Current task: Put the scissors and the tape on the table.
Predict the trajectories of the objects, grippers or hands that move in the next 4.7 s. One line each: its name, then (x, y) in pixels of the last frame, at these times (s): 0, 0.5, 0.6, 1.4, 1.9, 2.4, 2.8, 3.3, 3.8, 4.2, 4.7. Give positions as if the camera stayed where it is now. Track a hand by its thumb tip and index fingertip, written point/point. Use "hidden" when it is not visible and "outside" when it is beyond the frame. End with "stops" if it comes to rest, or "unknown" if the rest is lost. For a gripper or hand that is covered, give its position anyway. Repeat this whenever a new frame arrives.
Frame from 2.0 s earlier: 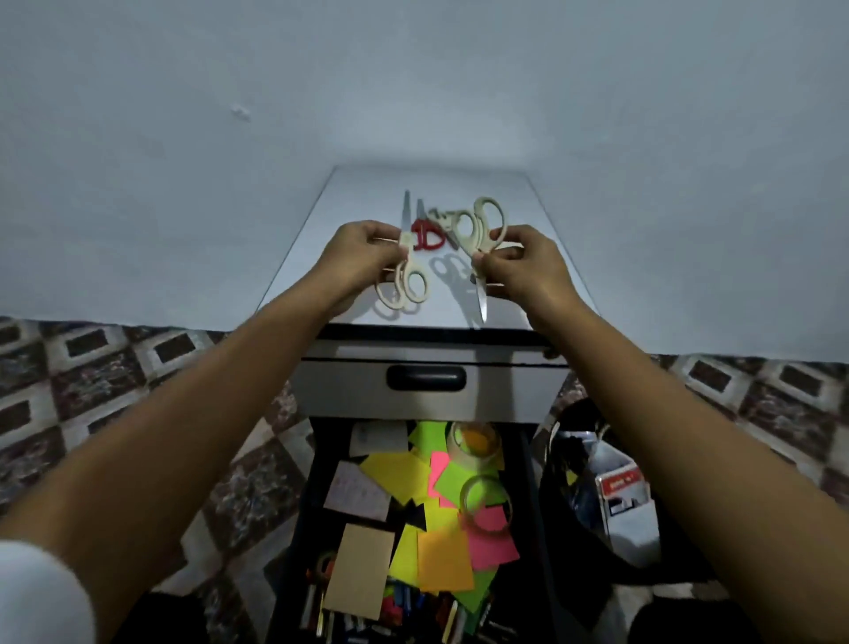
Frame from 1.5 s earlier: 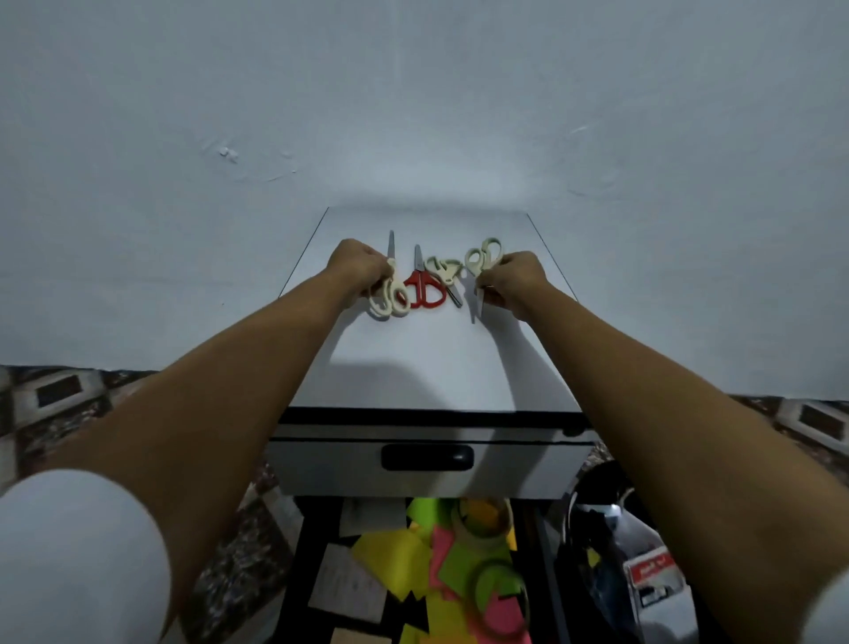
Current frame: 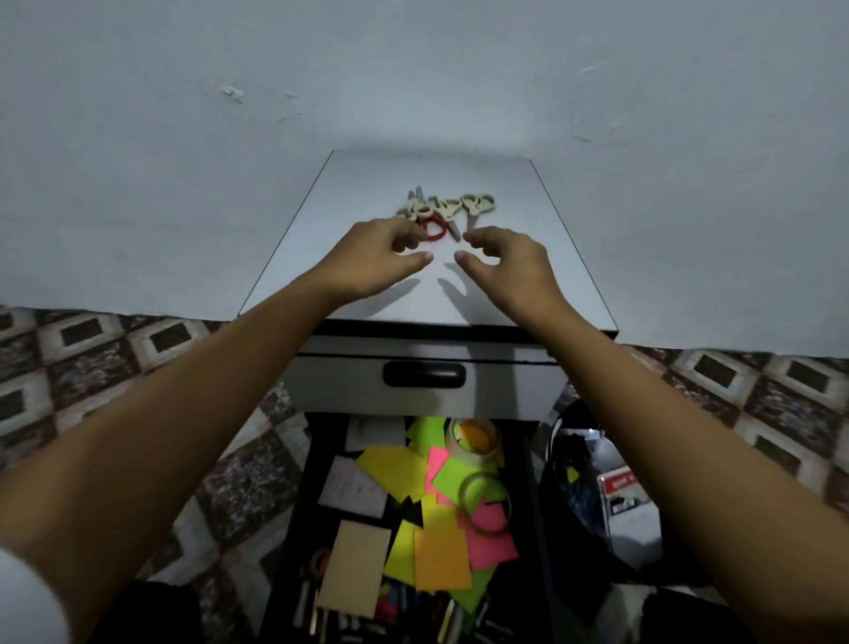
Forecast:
cream masking tape roll: (472, 440) (472, 440) (472, 440) (472, 440) (475, 435) (472, 438) (424, 477) (374, 437) (332, 248) (334, 214) (344, 220)
yellowish clear tape roll: (484, 502) (484, 502) (484, 501) (480, 494) (477, 522) (479, 522) (476, 525) (458, 435) (418, 238) (403, 197) (352, 191)
left hand: (433, 250)/(430, 232) (402, 434)/(404, 417) (405, 465)/(406, 447) (407, 502)/(407, 485) (478, 466)/(460, 426) (480, 470)/(460, 421) (440, 509)/(419, 451) (388, 479)/(361, 393) (357, 278)/(331, 234) (360, 229)/(327, 206) (342, 232)/(310, 195)
right hand: (459, 247)/(465, 228) (442, 451)/(445, 421) (442, 483)/(448, 454) (458, 509)/(495, 467) (455, 543)/(491, 491) (455, 540)/(494, 490) (449, 538)/(487, 479) (433, 457)/(466, 381) (380, 242)/(408, 200) (374, 191)/(402, 166) (322, 186)/(351, 149)

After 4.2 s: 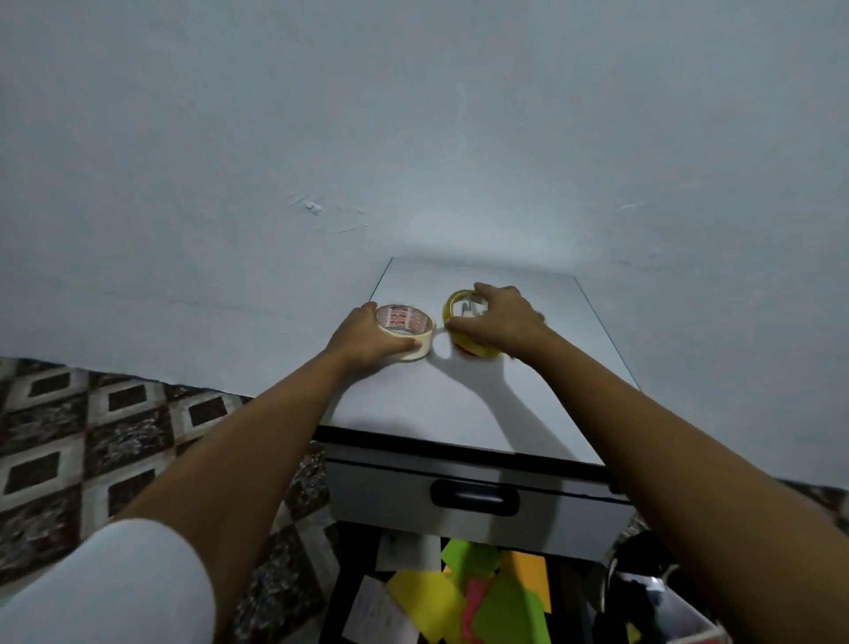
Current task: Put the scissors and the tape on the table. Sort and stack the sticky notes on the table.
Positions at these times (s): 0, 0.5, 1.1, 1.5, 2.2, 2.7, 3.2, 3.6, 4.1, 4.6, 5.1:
yellowish clear tape roll: (470, 321) (416, 306) (408, 313) stops
light pink rectangular note pad: (379, 613) (379, 613) (379, 613) (379, 613) (379, 613) (379, 613) (379, 613) (379, 613) (381, 618) (379, 608) (428, 620)
left hand: (424, 345)/(392, 318) (404, 344)/(375, 305) (400, 338)/(379, 305) (401, 337)/(380, 306) (416, 429)/(415, 399) (418, 643)/(418, 609) outside outside outside outside outside
right hand: (446, 318)/(470, 294) (393, 303)/(419, 270) (415, 303)/(432, 289) (421, 331)/(423, 312) (457, 429)/(459, 385) outside/(480, 630) outside outside outside/(427, 641) outside/(407, 637) (464, 607)/(452, 602)

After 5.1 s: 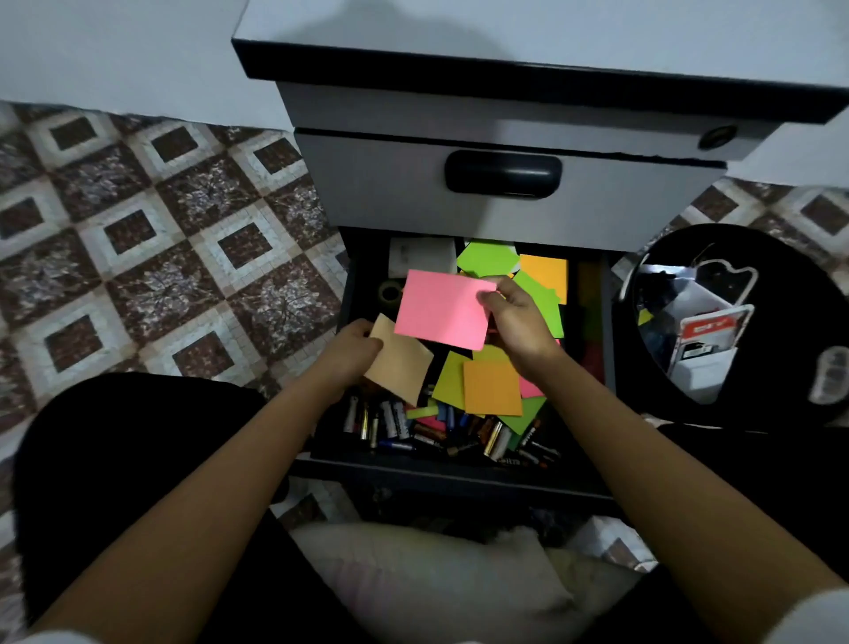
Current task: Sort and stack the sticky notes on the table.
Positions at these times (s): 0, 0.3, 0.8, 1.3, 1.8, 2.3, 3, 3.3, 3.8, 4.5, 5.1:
tan rectangular note pad: (397, 360) (389, 334) (444, 370) (564, 245) (639, 108) outside outside outside outside outside outside
light pink rectangular note pad: (444, 309) (443, 342) (449, 329) (550, 186) outside outside outside outside outside outside outside
left hand: (377, 340)/(385, 332) (389, 319)/(402, 316) (420, 327)/(420, 305) (516, 180)/(525, 112) outside outside outside outside outside (541, 259)/(522, 222) (459, 382)/(450, 360)
right hand: (482, 294)/(470, 290) (483, 327)/(465, 319) (487, 332)/(491, 303) (623, 194)/(640, 148) outside outside outside outside outside (582, 257)/(584, 207) (497, 394)/(516, 362)

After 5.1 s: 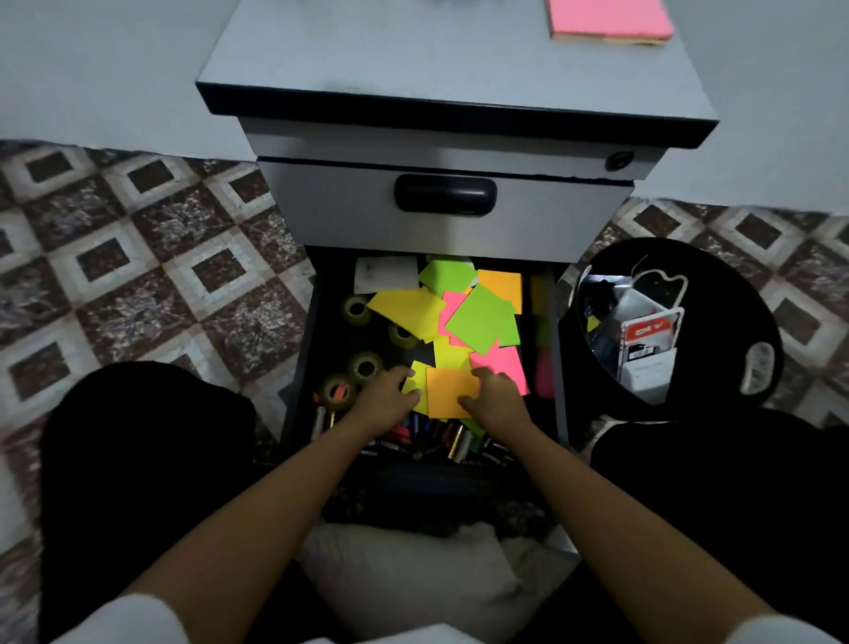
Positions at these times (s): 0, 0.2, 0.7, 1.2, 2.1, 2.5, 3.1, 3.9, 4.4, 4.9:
orange square note pad: (451, 392) (450, 391) (446, 394) (424, 402) (412, 385) (408, 377) (441, 344) (541, 165) hidden hidden
bright pink square note pad: (503, 367) (503, 367) (503, 367) (503, 367) (478, 376) (450, 358) (432, 371) (534, 213) (627, 67) (628, 74)
left hand: (420, 387)/(413, 368) (417, 388)/(410, 371) (409, 391)/(417, 396) (407, 391)/(408, 395) (388, 374)/(398, 370) (390, 367)/(404, 363) (418, 364)/(419, 349) (494, 216)/(513, 170) (602, 53)/(605, 7) (610, 45)/(593, 36)
right hand: (457, 397)/(475, 368) (452, 398)/(478, 366) (467, 390)/(475, 381) (462, 392)/(466, 394) (502, 362)/(502, 350) (476, 341)/(476, 335) (449, 373)/(452, 353) (565, 217)/(569, 174) (676, 55)/(676, 30) (687, 56)/(682, 51)

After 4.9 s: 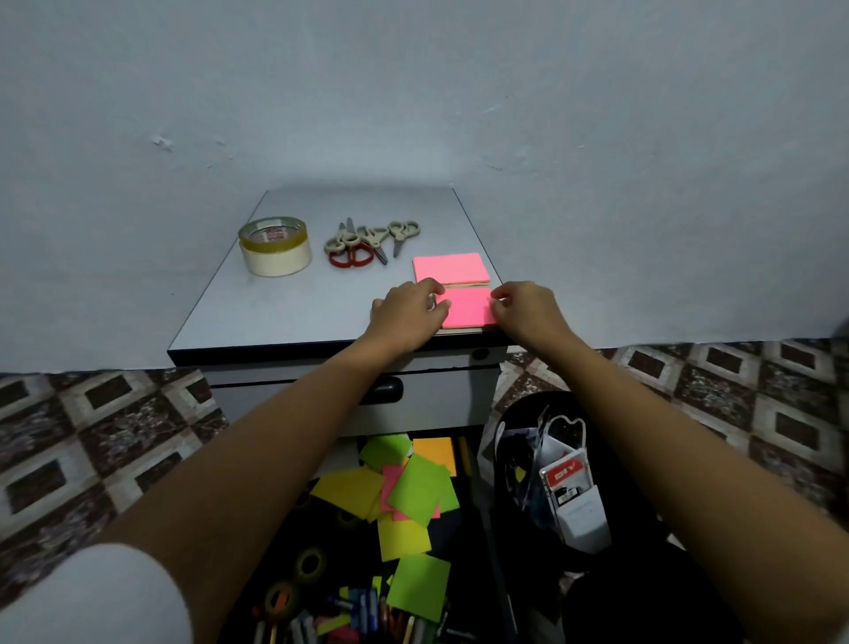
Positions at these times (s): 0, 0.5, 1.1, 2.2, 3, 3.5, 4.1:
yellow rectangular note pad: hidden hidden hidden (352, 491) (360, 511) (349, 531) (356, 533)
left hand: (446, 297)/(439, 289) (451, 318)/(444, 300) (440, 328)/(435, 306) (344, 508)/(333, 487) (328, 515)/(328, 511) (318, 535)/(322, 527) (323, 542)/(326, 532)
right hand: (494, 298)/(495, 291) (489, 320)/(491, 303) (475, 329)/(478, 306) (385, 516)/(389, 498) (384, 516)/(393, 509) (397, 512)/(417, 478) (402, 500)/(409, 496)

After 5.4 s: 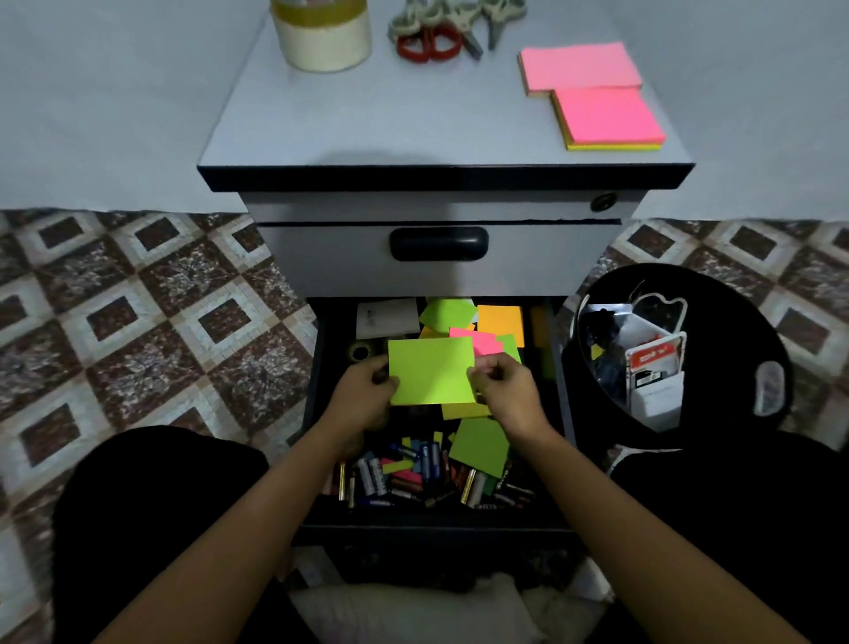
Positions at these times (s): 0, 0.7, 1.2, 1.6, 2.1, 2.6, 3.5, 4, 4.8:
yellow rectangular note pad: hidden (538, 214) (584, 73) (566, 98) (570, 91) (580, 82) (580, 82) hidden hidden
green rectangular note pad: (432, 370) (543, 164) (589, 34) (566, 72) (571, 69) (583, 56) (579, 59) hidden hidden
yellow square note pad: (464, 410) (464, 410) (464, 410) (464, 410) (464, 410) (464, 410) (464, 410) (464, 410) (442, 404)
left hand: (393, 374)/(402, 355) (476, 158)/(485, 110) (548, 24)/outside (535, 53)/(523, 37) (508, 72)/(526, 69) (535, 47)/(535, 32) (434, 395)/(437, 381) (438, 410)/(434, 396) (424, 413)/(431, 412)
right hand: (469, 374)/(472, 372) (620, 161)/(611, 130) (650, 38)/(642, 5) (636, 58)/(617, 38) (637, 66)/(635, 69) (637, 48)/(645, 20) (484, 416)/(486, 389) (470, 448)/(490, 411) (502, 425)/(495, 423)

